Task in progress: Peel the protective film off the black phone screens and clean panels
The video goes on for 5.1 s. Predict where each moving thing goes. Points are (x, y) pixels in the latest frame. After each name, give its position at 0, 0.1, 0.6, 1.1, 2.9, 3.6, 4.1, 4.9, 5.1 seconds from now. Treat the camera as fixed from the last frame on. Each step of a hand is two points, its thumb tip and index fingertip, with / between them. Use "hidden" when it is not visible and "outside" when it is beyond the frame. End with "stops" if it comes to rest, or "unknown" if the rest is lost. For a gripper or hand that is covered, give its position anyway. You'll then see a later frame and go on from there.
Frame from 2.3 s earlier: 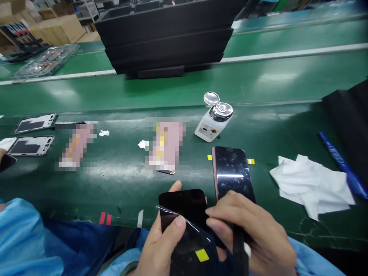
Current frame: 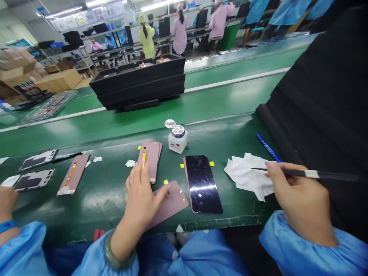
black phone screen with pink back: (165, 204) (169, 192) stops
black phone screen with pink back: (149, 159) (148, 158) (141, 157) (152, 227) hidden hidden (158, 222) (161, 224) (161, 227)
black tweezers: (305, 173) (290, 167) (210, 158) (171, 195) (332, 181) (283, 183) (302, 199) (306, 221) (299, 220)
clear protective film with yellow tab: hidden hidden hidden (155, 229) hidden hidden (159, 225) (161, 227) (162, 230)
left hand: (166, 182)/(148, 162) (160, 170)/(133, 155) (148, 171)/(119, 153) (145, 212)/(134, 195) unknown
right hand: (268, 165)/(268, 167) (258, 162)/(255, 162) (196, 162)/(191, 160) (156, 196)/(159, 197) (290, 169)/(293, 168) (263, 183)/(263, 181) (265, 190)/(265, 190) (272, 206)/(272, 199) (271, 205)/(271, 198)

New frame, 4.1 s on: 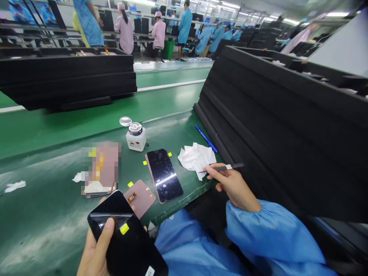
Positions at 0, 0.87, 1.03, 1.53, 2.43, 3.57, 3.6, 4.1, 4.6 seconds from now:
black phone screen with pink back: (127, 239) (130, 240) (131, 242) (135, 255) (149, 254) (145, 246) (145, 246) (145, 246) outside
black tweezers: (224, 168) (228, 181) (225, 183) (228, 225) (144, 187) (136, 189) (135, 189) (136, 189) (193, 158)
white cleaning wipe: (194, 159) (194, 159) (194, 160) (179, 188) (152, 200) (144, 198) (144, 198) (143, 199) (184, 167)
clear protective film with yellow tab: (128, 242) (131, 243) (132, 245) (137, 259) (150, 258) (146, 249) (146, 249) (146, 249) hidden
left hand: (121, 216)/(103, 202) (124, 216)/(111, 203) unknown
right hand: (206, 169)/(206, 168) (212, 179)/(211, 174) (211, 178)/(210, 173) (197, 206)/(188, 202) (137, 191)/(139, 188) (131, 190)/(131, 196) (130, 190)/(131, 197) (126, 195)/(130, 198) (179, 160)/(175, 159)

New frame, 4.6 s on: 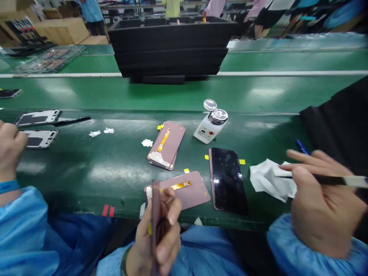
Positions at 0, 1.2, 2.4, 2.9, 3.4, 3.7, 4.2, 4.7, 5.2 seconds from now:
black phone screen with pink back: (156, 228) (187, 238) (166, 196) (177, 207) (191, 220) (190, 224) (188, 207) (185, 208) (169, 202)
black tweezers: (328, 179) (214, 184) hidden (159, 250) (242, 230) (245, 236) (238, 177) (197, 158) (236, 196)
clear protective film with yellow tab: hidden (189, 245) (166, 216) (159, 198) (196, 233) (195, 241) (214, 214) (191, 206) (172, 204)
left hand: (120, 178)/(144, 184) (98, 139)/(98, 143) (181, 221)/(170, 210) unknown
right hand: (284, 169)/(275, 166) (190, 189)/(174, 188) (175, 218)/(168, 214) (184, 222)/(182, 212) (212, 209)/(206, 210) (216, 212)/(210, 220) (209, 185)/(207, 187) (185, 181)/(188, 185) (203, 192)/(189, 179)

